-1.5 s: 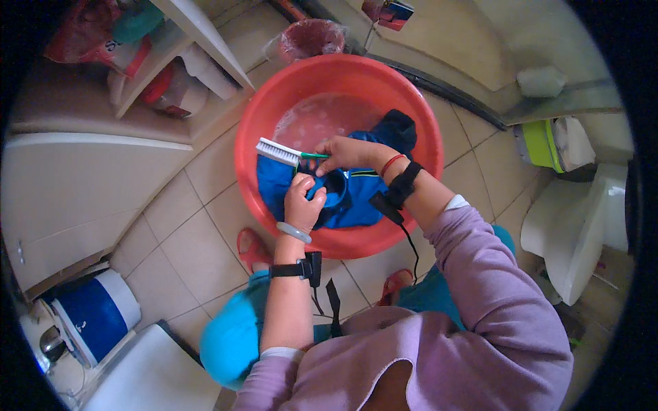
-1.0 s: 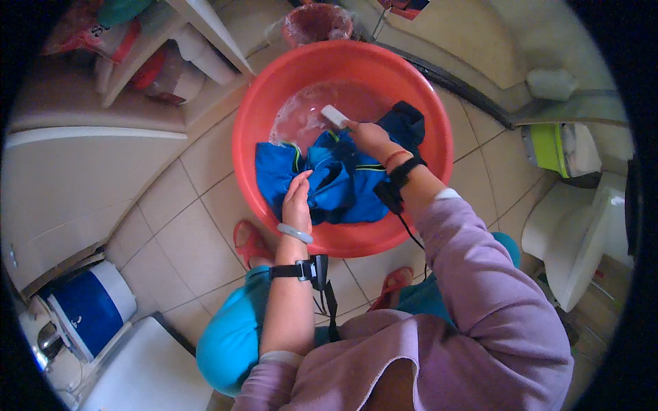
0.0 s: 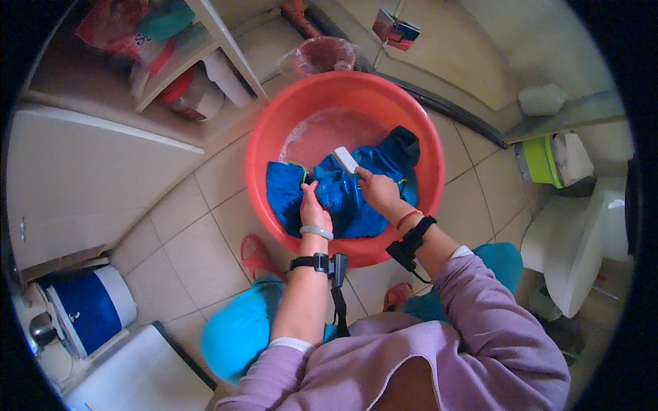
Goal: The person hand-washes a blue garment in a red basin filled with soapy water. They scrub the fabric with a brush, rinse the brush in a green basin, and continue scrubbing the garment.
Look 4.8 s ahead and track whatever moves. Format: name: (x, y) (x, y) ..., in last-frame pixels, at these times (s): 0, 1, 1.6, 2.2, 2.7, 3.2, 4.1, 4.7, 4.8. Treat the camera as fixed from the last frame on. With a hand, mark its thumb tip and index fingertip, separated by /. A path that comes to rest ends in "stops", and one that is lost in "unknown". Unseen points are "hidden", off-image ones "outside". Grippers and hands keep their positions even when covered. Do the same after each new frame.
green and white scrub brush: (353, 166) (369, 161) (301, 108) (374, 124) (353, 108) (392, 155) (407, 164) stops
left hand: (306, 185)/(318, 180) (321, 196)/(317, 196) (329, 184)/(318, 174) (336, 149)/(338, 138) (335, 158)/(346, 155) (357, 160)/(348, 164) (334, 152)/(345, 144) (315, 148)/(334, 131) (321, 147)/(341, 131)
right hand: (364, 179)/(363, 170) (382, 170)/(382, 164) (340, 126)/(336, 120) (378, 133)/(366, 138) (340, 148)/(349, 153) (385, 169)/(389, 168) (343, 138)/(349, 140) (337, 137)/(342, 128) (331, 141)/(339, 131)

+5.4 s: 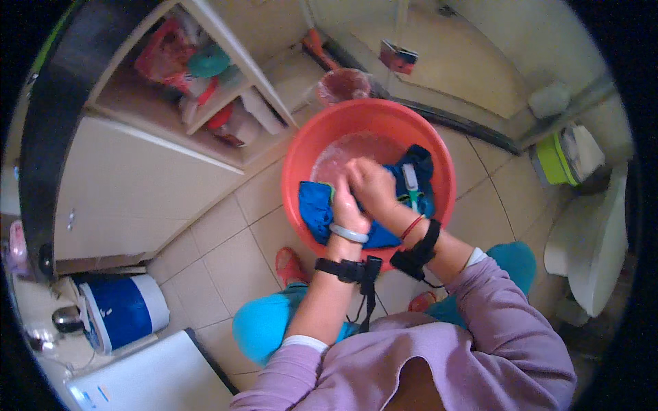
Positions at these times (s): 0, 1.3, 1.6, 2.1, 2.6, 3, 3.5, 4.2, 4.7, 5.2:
blue jacket with neon trim: (372, 211) (381, 202) (381, 202) (371, 209) (376, 206) (382, 202) (389, 202) (391, 201) (387, 202) (380, 205)
left hand: (336, 171)/(357, 159) (356, 151)/(375, 150) (346, 150)/(369, 148) (336, 155)/(339, 162) (337, 156)/(358, 161) (349, 162)/(365, 162) (345, 152)/(367, 154) (346, 159)/(369, 157) (345, 158)/(367, 158) (346, 154)/(366, 150)
right hand: (348, 171)/(358, 176) (365, 147)/(366, 156) (353, 153)/(357, 156) (367, 167)/(366, 153) (352, 174)/(344, 168) (357, 165)/(365, 162) (350, 170)/(352, 159) (346, 166)/(354, 159) (341, 172)/(349, 163) (349, 157)/(353, 147)

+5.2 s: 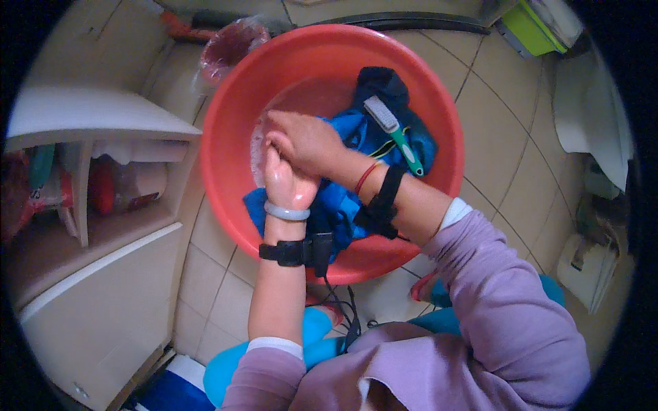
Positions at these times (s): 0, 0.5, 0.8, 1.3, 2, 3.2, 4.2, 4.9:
left hand: (265, 140)/(289, 119) (261, 142)/(277, 139) (281, 146)/(291, 152) (279, 154)/(303, 142) (284, 149)/(307, 132) (293, 140)/(275, 139) (255, 126)/(279, 123) (299, 132)/(311, 124)
right hand: (270, 143)/(271, 125) (314, 97)/(316, 80) (325, 125)/(314, 110) (282, 176)/(279, 168) (284, 150)/(287, 149) (298, 147)/(295, 131) (270, 152)/(269, 155) (310, 114)/(319, 114)

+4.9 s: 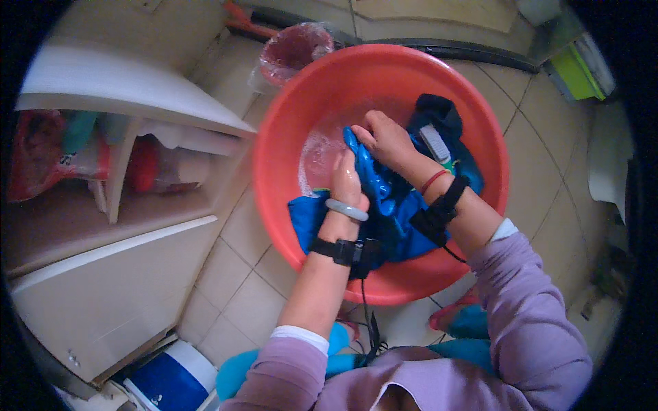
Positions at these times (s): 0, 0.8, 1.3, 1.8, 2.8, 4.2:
blue jacket with neon trim: (382, 195) (395, 194) (403, 186) (406, 186) (404, 195) (398, 196)
left hand: (344, 145)/(355, 138) (322, 127)/(326, 127) (332, 132)/(358, 121) (337, 131)/(373, 122) (348, 133)/(367, 112) (307, 115)/(327, 108)
right hand: (356, 129)/(364, 130) (361, 155)/(353, 154) (346, 135)/(355, 122) (353, 141)/(360, 126) (355, 127)/(359, 106) (362, 146)/(363, 130)

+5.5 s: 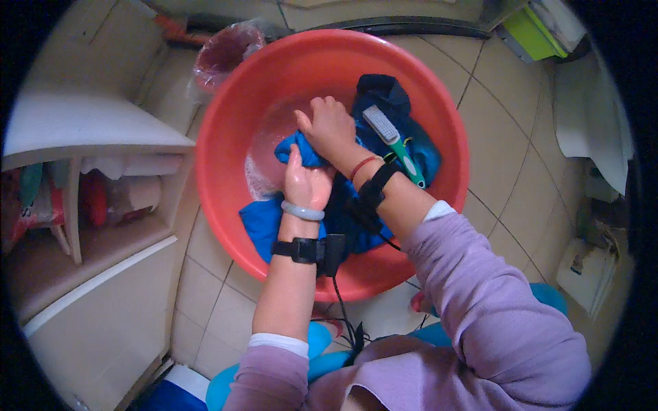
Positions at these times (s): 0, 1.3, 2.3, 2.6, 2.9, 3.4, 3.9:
left hand: (287, 143)/(312, 127) (252, 156)/(277, 157) (270, 154)/(288, 133) (259, 154)/(289, 137) (263, 147)/(287, 134) (275, 146)/(304, 139) (276, 150)/(312, 137)
right hand: (297, 117)/(310, 118) (310, 119)/(316, 99) (283, 154)/(275, 143) (279, 161)/(274, 144) (296, 127)/(294, 115) (301, 198)/(310, 174) (279, 176)/(285, 172)

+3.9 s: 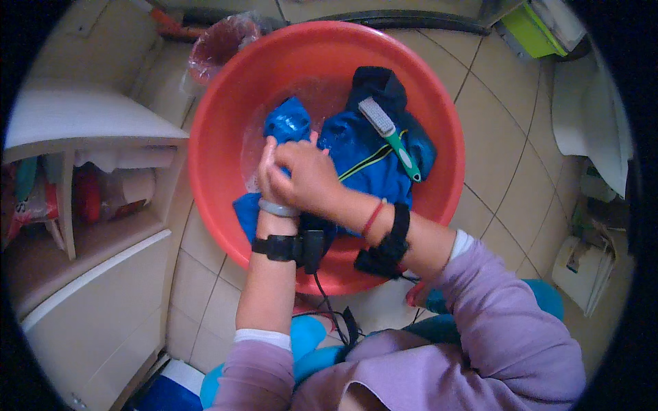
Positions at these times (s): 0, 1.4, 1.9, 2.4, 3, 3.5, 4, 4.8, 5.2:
left hand: (267, 138)/(305, 125) (311, 182)/(289, 152) (262, 149)/(287, 137) (263, 153)/(275, 153) (285, 152)/(300, 149) (324, 238)/(312, 216) (304, 196)/(295, 182) (255, 140)/(258, 131) (248, 214)/(256, 208)
right hand: (271, 165)/(278, 162) (299, 131)/(287, 114) (257, 175)/(262, 160) (308, 147)/(292, 137) (285, 146)/(293, 145) (337, 228)/(316, 198) (307, 182)/(311, 173) (373, 174)/(374, 166) (354, 167)/(344, 153)

